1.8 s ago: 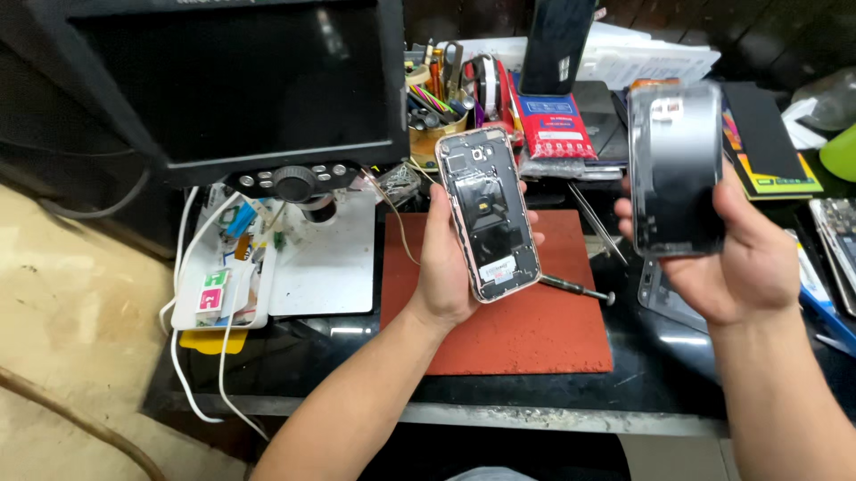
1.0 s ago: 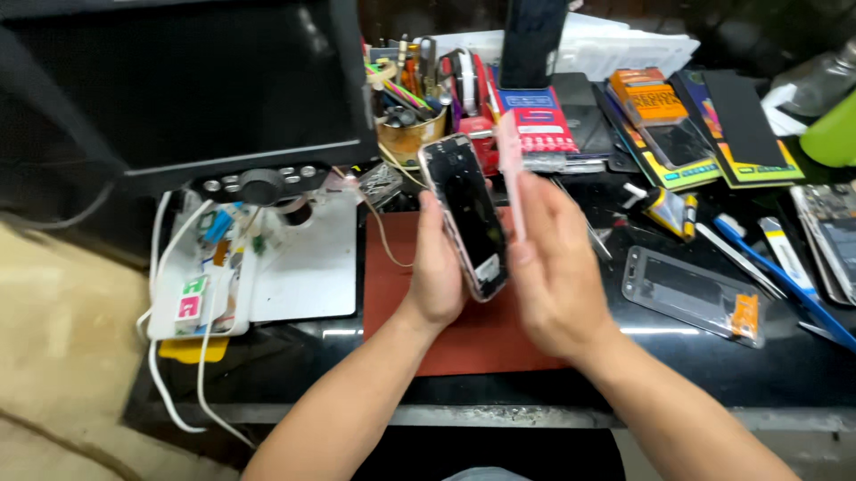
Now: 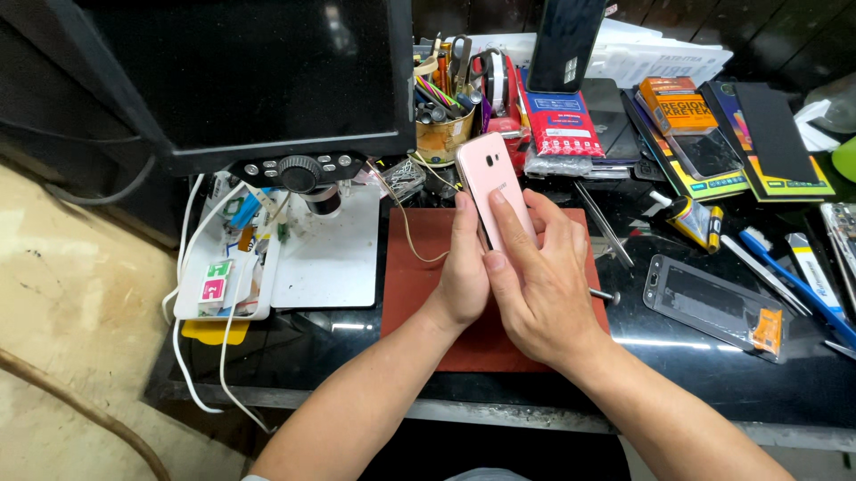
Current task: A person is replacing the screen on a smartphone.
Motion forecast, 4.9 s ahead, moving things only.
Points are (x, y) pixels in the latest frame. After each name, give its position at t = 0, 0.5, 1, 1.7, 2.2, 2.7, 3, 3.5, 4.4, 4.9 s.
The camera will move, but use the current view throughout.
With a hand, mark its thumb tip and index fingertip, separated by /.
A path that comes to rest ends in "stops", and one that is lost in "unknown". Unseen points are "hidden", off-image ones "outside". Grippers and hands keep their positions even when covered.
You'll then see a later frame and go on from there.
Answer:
smartphone body: (487, 211) (488, 210) (490, 212) (497, 227) (499, 226) (506, 217) (507, 220) (500, 214) (486, 201) (507, 207)
pink phone back cover: (496, 198) (496, 200) (497, 201) (505, 224) (506, 221) (506, 217) (507, 220) (500, 214) hidden hidden
replacement OLED screen panel: hidden hidden hidden hidden hidden hidden hidden hidden (486, 201) (507, 207)
precision screwdriver: (601, 294) (601, 294) (601, 294) hidden hidden hidden hidden hidden hidden (618, 230)
left hand: (461, 197)/(547, 207) (460, 197)/(525, 182) (462, 199)/(530, 186) (464, 197)/(539, 193) (498, 203)/(543, 192) (492, 200)/(547, 173) (500, 197)/(500, 183) (481, 187)/(483, 172) (478, 190)/(478, 182) (495, 197)/(498, 177)
right hand: (494, 256)/(494, 200) (495, 258)/(493, 200) (497, 261)/(496, 202) (523, 263)/(504, 205) (525, 260)/(504, 203) (540, 235)/(528, 216) (525, 255)/(538, 266) (528, 257)/(533, 273) (499, 299)/(519, 227) (637, 247)/(638, 238)

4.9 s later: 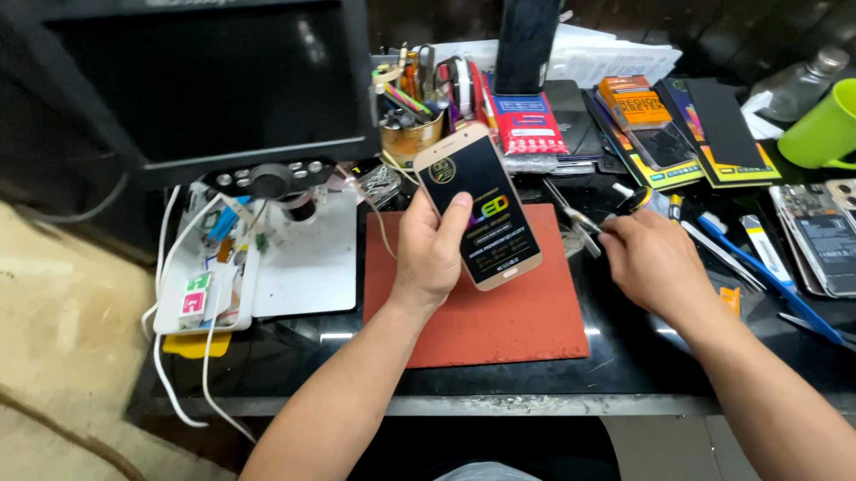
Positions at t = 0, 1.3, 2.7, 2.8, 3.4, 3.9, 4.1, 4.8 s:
smartphone body: (477, 206) (517, 219) (519, 289) (522, 290) (533, 277) (490, 263) (479, 261) (476, 264)
replacement OLED screen panel: (477, 206) (517, 219) (519, 289) (522, 290) (533, 277) (481, 264) (470, 263) (455, 269)
precision screwdriver: (586, 223) hidden (625, 229) stops
left hand: (465, 197)/(467, 178) (514, 220)/(500, 193) unknown
right hand: (605, 238)/(606, 230) (528, 238)/(523, 213) (531, 288)/(523, 281) (536, 290)/(523, 282) (544, 252)/(513, 232) (494, 320)/(477, 200) (483, 321)/(463, 197) (480, 319)/(459, 203)

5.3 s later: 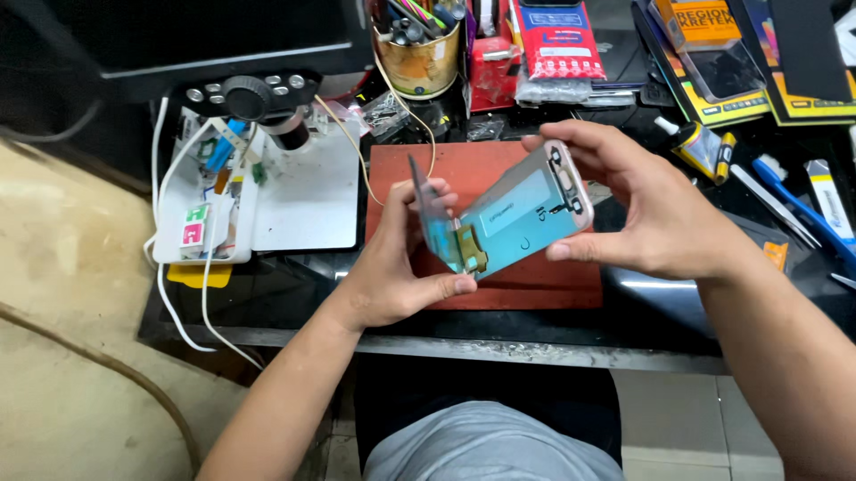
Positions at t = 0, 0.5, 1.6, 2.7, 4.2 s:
smartphone body: (522, 214) (542, 230) (542, 239) (524, 261) (525, 264)
replacement OLED screen panel: (432, 218) (438, 233) stops
blue protective film: (439, 234) (446, 248) stops
left hand: (472, 290)/(440, 191) (479, 298)/(448, 202) (483, 304)/(434, 181) (472, 299)/(408, 182) (474, 298)/(413, 181)
right hand: (555, 258)/(545, 132) (590, 271)/(588, 169) (547, 156)/(546, 131) (444, 192)/(451, 174) (443, 192)/(453, 176)

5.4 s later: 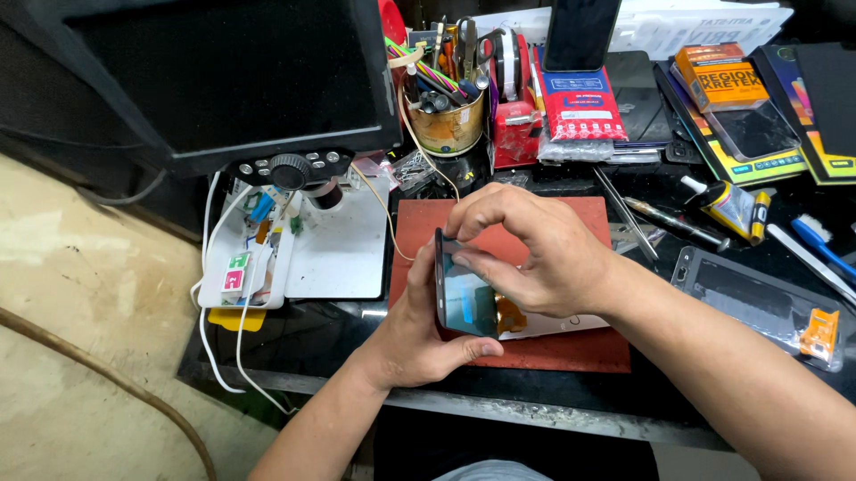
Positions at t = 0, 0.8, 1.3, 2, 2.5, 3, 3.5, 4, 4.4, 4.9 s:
replacement OLED screen panel: (461, 286) (463, 285) (464, 287) (462, 286) (464, 287) (463, 286) (465, 287) (465, 289) (466, 290) (467, 304)
left hand: (491, 352)/(433, 239) (492, 351)/(433, 239) (491, 351)/(434, 240) (491, 351)/(433, 240) (492, 351)/(433, 240) (491, 352)/(435, 240) (492, 353)/(435, 241) (492, 354)/(435, 241) (492, 354)/(435, 244) (498, 360)/(442, 256)
right hand: (459, 257)/(467, 238) (460, 254)/(469, 237) (462, 255)/(471, 237) (461, 258)/(471, 235) (462, 254)/(471, 236) (463, 255)/(472, 237) (466, 254)/(478, 230) (466, 255)/(475, 236) (463, 252)/(469, 232) (467, 266)/(490, 241)

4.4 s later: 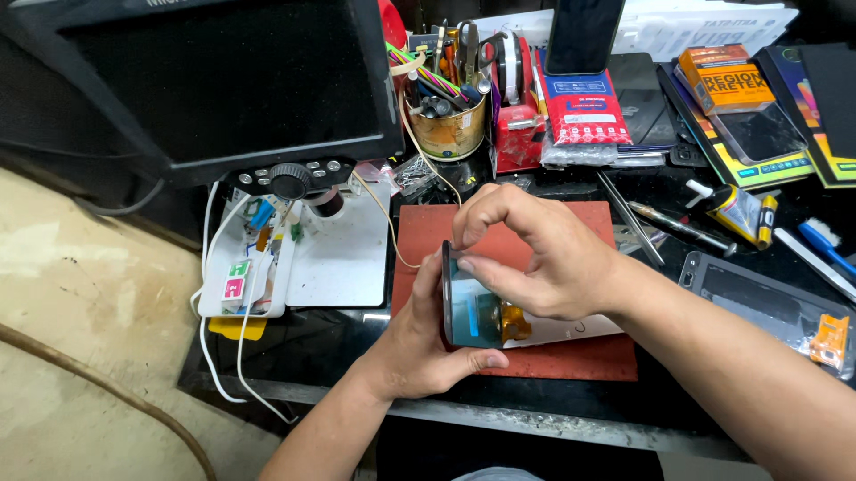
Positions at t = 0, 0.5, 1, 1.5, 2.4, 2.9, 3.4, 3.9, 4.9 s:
smartphone body: (551, 329) (539, 328) (532, 311) (543, 334) (542, 301) (560, 315) (547, 317) (521, 339) (519, 341)
right hand: (466, 262)/(472, 242) (470, 277)/(493, 252) (468, 277)/(491, 264) (470, 266)/(486, 258) (480, 293)/(500, 299) (506, 330)/(479, 306) (491, 307)/(469, 294) (490, 326)/(477, 314) (493, 341)/(475, 335)

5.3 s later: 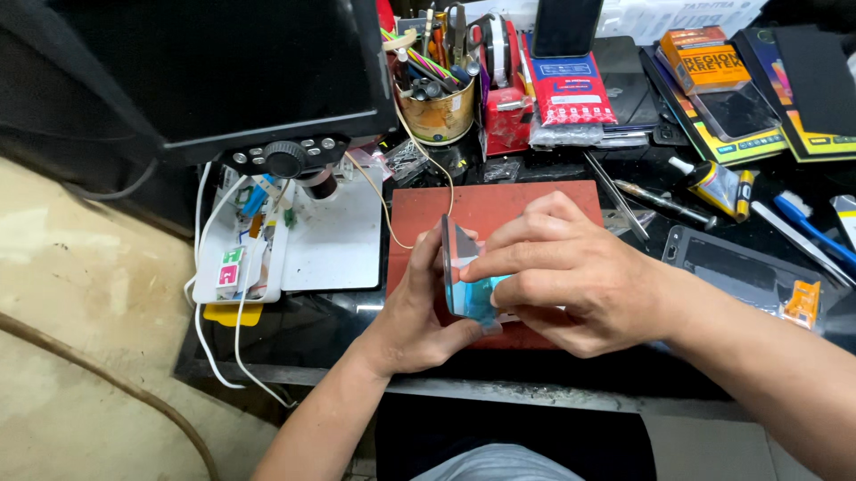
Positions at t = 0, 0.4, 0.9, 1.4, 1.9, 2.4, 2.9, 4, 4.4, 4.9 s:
smartphone body: (515, 315) (529, 309) (535, 300) (542, 297) (544, 286) (535, 281) (541, 286) (565, 281) stops
blue protective film: (480, 293) (492, 288) (500, 284) (508, 285) (519, 284) (523, 295) (529, 282) (520, 236) (531, 238) (531, 229)
right hand: (505, 317)/(497, 309) (524, 301)/(504, 297) (519, 272)/(511, 270) (528, 273)/(523, 272) (537, 264)/(537, 265) (554, 274)/(549, 287) (559, 258)/(555, 271) (562, 203)/(523, 205) (519, 253)/(504, 178) (524, 228)/(509, 184)

